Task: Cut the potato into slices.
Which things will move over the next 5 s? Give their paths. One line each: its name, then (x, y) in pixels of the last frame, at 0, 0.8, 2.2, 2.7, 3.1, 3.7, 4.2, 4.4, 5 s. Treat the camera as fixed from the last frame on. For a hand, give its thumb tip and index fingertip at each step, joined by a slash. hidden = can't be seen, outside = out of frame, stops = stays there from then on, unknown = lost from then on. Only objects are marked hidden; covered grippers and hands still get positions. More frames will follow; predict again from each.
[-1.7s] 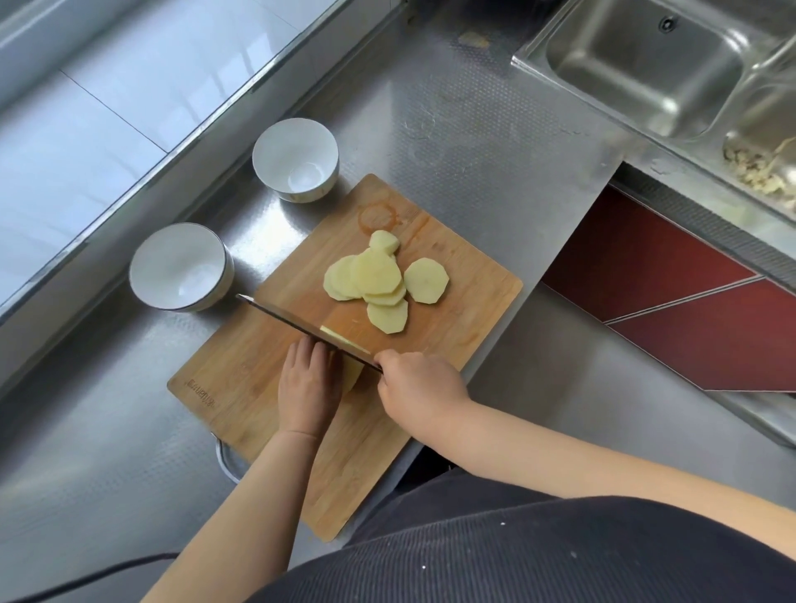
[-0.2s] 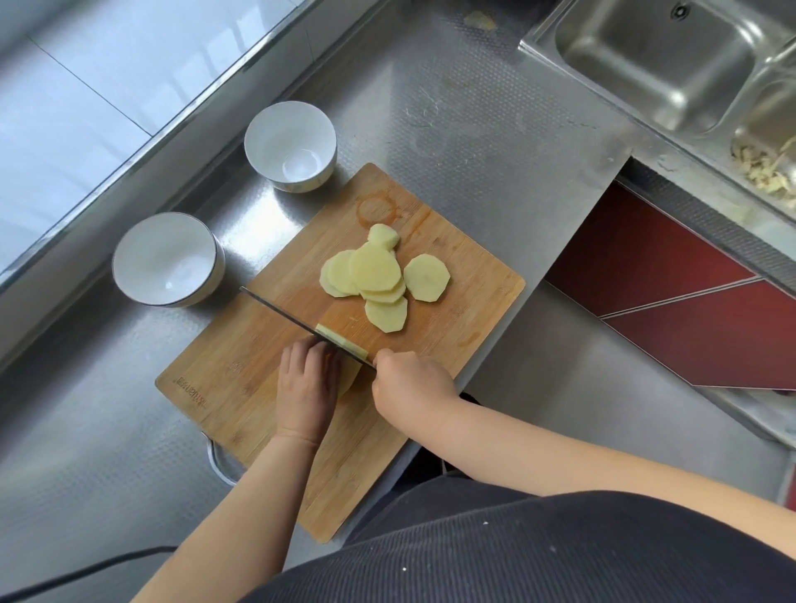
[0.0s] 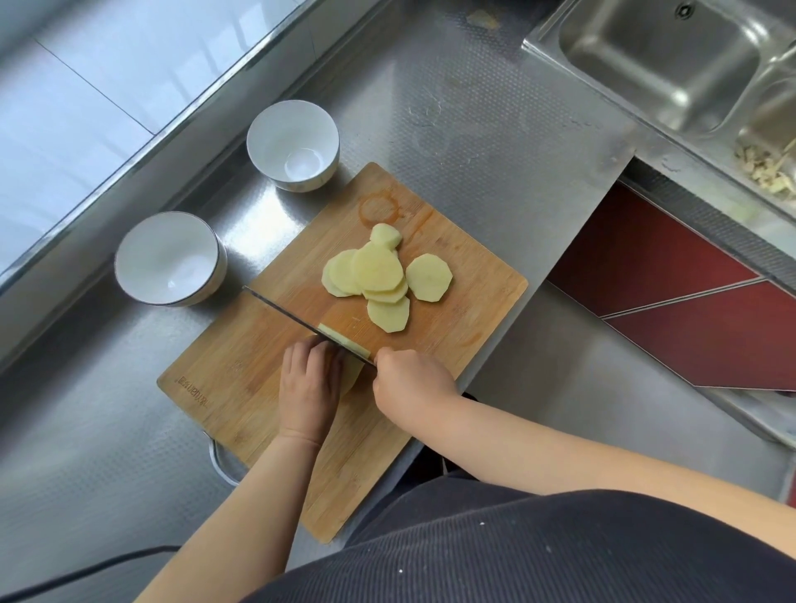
cleaver with wooden handle: (323, 336) (344, 320) (343, 330) (321, 348) (320, 349) (317, 347) (317, 342) (318, 343) (330, 341)
potato slice: hidden (355, 321) (382, 258) stops
left hand: (336, 353)/(329, 344) (335, 354)/(329, 349) (327, 355)/(319, 351) (333, 370)/(328, 351) (329, 367)/(327, 350) (327, 366)/(326, 355) (328, 360)/(325, 352) (328, 359)/(324, 351) (336, 362)/(330, 356)
right hand: (385, 366)/(384, 361) (394, 347)/(394, 343) (394, 356)/(390, 336) (383, 377)/(381, 362) (382, 378)/(380, 361) (385, 375)/(385, 363) (388, 369)/(386, 363) (385, 368)/(385, 361) (390, 358)/(389, 349)

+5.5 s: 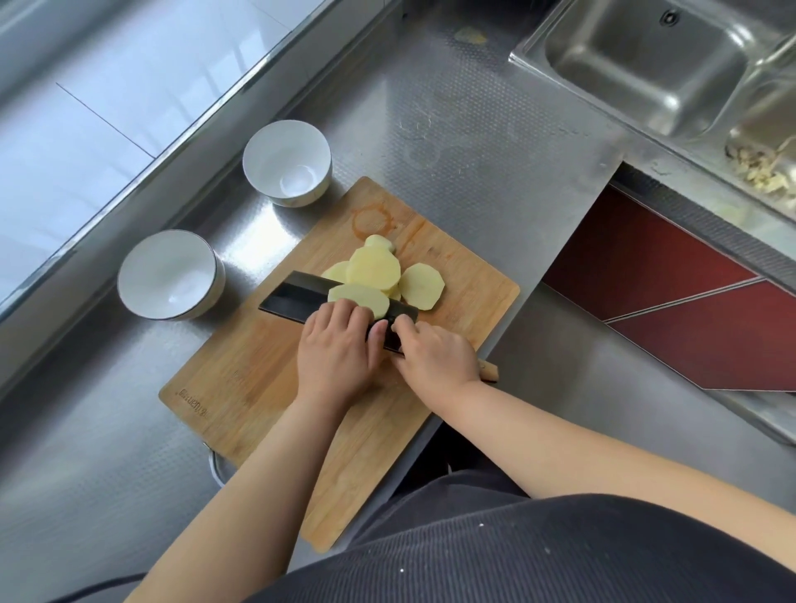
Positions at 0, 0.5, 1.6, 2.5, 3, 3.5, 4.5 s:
cleaver with wooden handle: (333, 305) (380, 344) (304, 366) (308, 362) (317, 359) (329, 354) (381, 343)
potato slice: (359, 298) (373, 267) (373, 267) (373, 267) (373, 267) (373, 267) hidden
potato slice: hidden hidden hidden hidden hidden (335, 340) (367, 262)
left hand: (377, 319)/(362, 326) (384, 302)/(369, 302) (325, 384)/(317, 366) (323, 377)/(316, 373) (324, 375)/(319, 371) (327, 376)/(321, 373) (385, 291)/(366, 292)
right hand: (389, 344)/(396, 323) (397, 358)/(401, 338) (369, 382)/(363, 371) (370, 381)/(375, 375) (378, 380)/(379, 375) (377, 364)/(383, 349) (392, 366)/(395, 333)

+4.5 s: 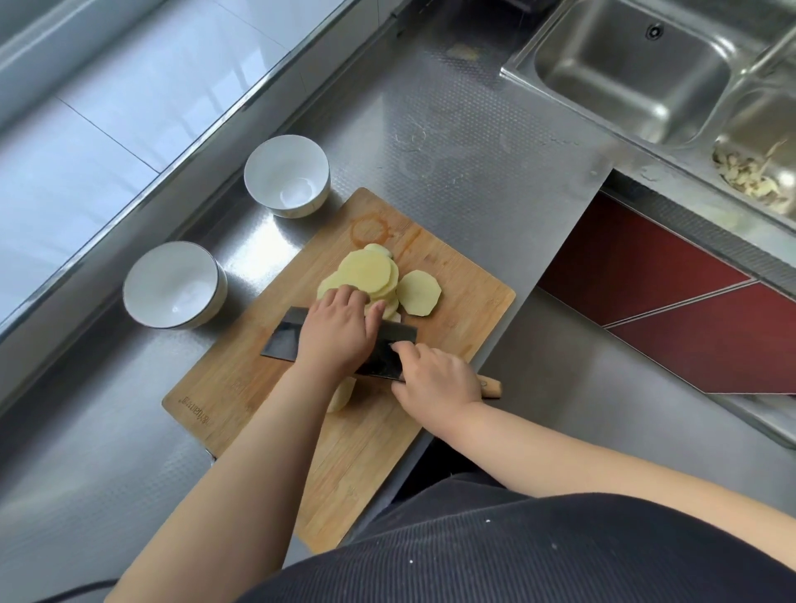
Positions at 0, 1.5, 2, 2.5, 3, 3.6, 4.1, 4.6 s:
cleaver with wooden handle: (379, 348) (338, 334) (333, 336) (336, 340) (337, 339) (333, 339) (337, 339) (339, 321)
peeled potato: (341, 394) (352, 361) (349, 361) (351, 362) (351, 362) (350, 362) (351, 361) (341, 355)
left hand: (383, 297)/(364, 299) (340, 363)/(339, 346) (338, 354)/(335, 343) (341, 356)/(338, 347) (341, 357)/(338, 347) (340, 358)/(336, 349) (340, 357)/(340, 349) (345, 365)/(339, 356)
right hand: (390, 371)/(393, 337) (383, 360)/(383, 346) (381, 365)/(380, 357) (386, 365)/(385, 357) (388, 365)/(392, 362) (386, 367)/(391, 363) (390, 367)/(393, 362) (385, 345)/(389, 319)

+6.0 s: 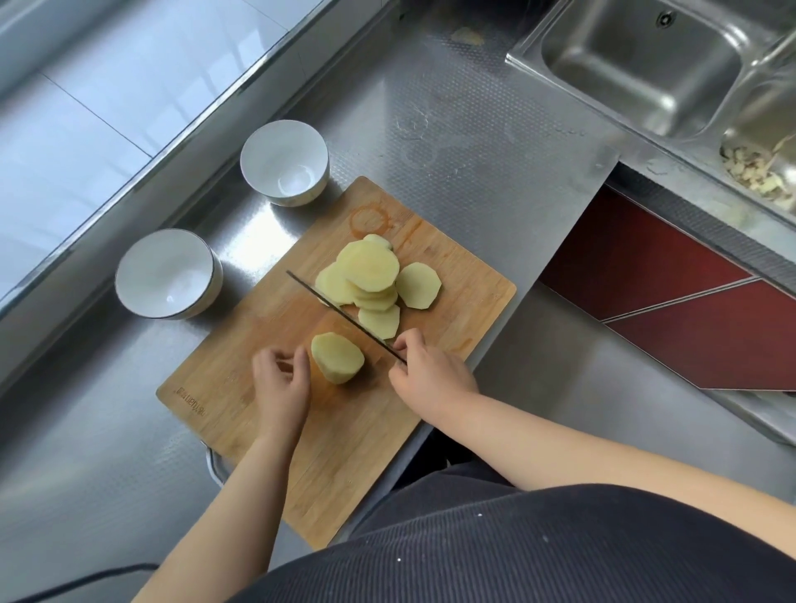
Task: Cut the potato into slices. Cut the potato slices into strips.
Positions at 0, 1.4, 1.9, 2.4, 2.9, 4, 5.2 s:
cleaver with wooden handle: (356, 323) (339, 336) (338, 335) (332, 333) (333, 333) (344, 322) (327, 335)
left hand: (303, 346)/(296, 355) (336, 348)/(332, 353) (336, 349)/(333, 353) stops
right hand: (396, 356)/(397, 338) (392, 362)/(384, 346) (391, 362)/(385, 347) (388, 359)/(388, 351) (389, 359)/(389, 355) (386, 373)/(370, 328) (386, 366)/(380, 358)

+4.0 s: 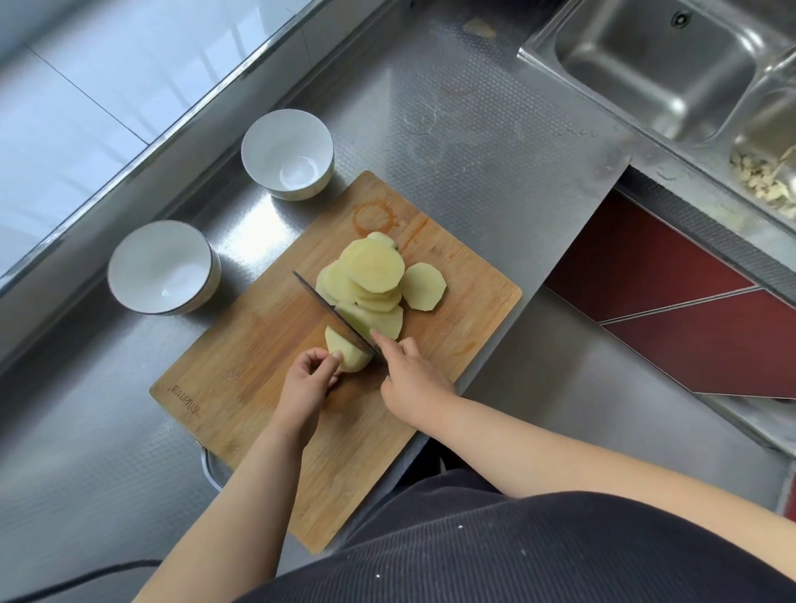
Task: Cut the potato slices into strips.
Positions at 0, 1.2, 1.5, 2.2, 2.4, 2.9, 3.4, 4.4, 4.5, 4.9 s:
cleaver with wooden handle: (347, 323) (331, 338) (331, 340) (333, 337) (333, 335) (330, 339) (332, 335) (327, 334) (332, 336) (342, 333)
right hand: (389, 377)/(373, 330) (391, 372)/(384, 362) (392, 377)/(387, 370) (393, 375)/(391, 370) (393, 373)/(390, 367) (393, 375)/(388, 366) (394, 374)/(392, 371) (390, 373)/(388, 363) (393, 374)/(391, 364) (385, 365)/(379, 348)

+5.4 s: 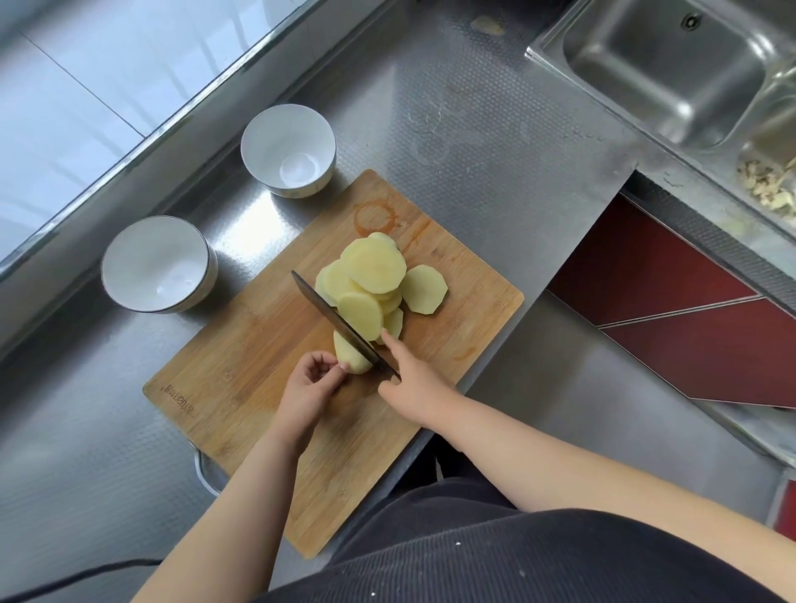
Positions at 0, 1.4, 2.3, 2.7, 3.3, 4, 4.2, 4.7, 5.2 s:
cleaver with wooden handle: (351, 333) (337, 351) (342, 349) (339, 347) (336, 342) (333, 342) (337, 341) (342, 346) (344, 346)
potato slice: (361, 323) (361, 336) (361, 336) (361, 336) (361, 336) (361, 336) (361, 336) (354, 340) (361, 323)
right hand: (381, 379)/(378, 325) (390, 386)/(379, 356) (395, 385)/(383, 360) (396, 385)/(385, 365) (392, 378)/(380, 359) (387, 377)/(379, 360) (389, 375)/(383, 363) (376, 386)/(366, 355) (381, 392)/(371, 334)

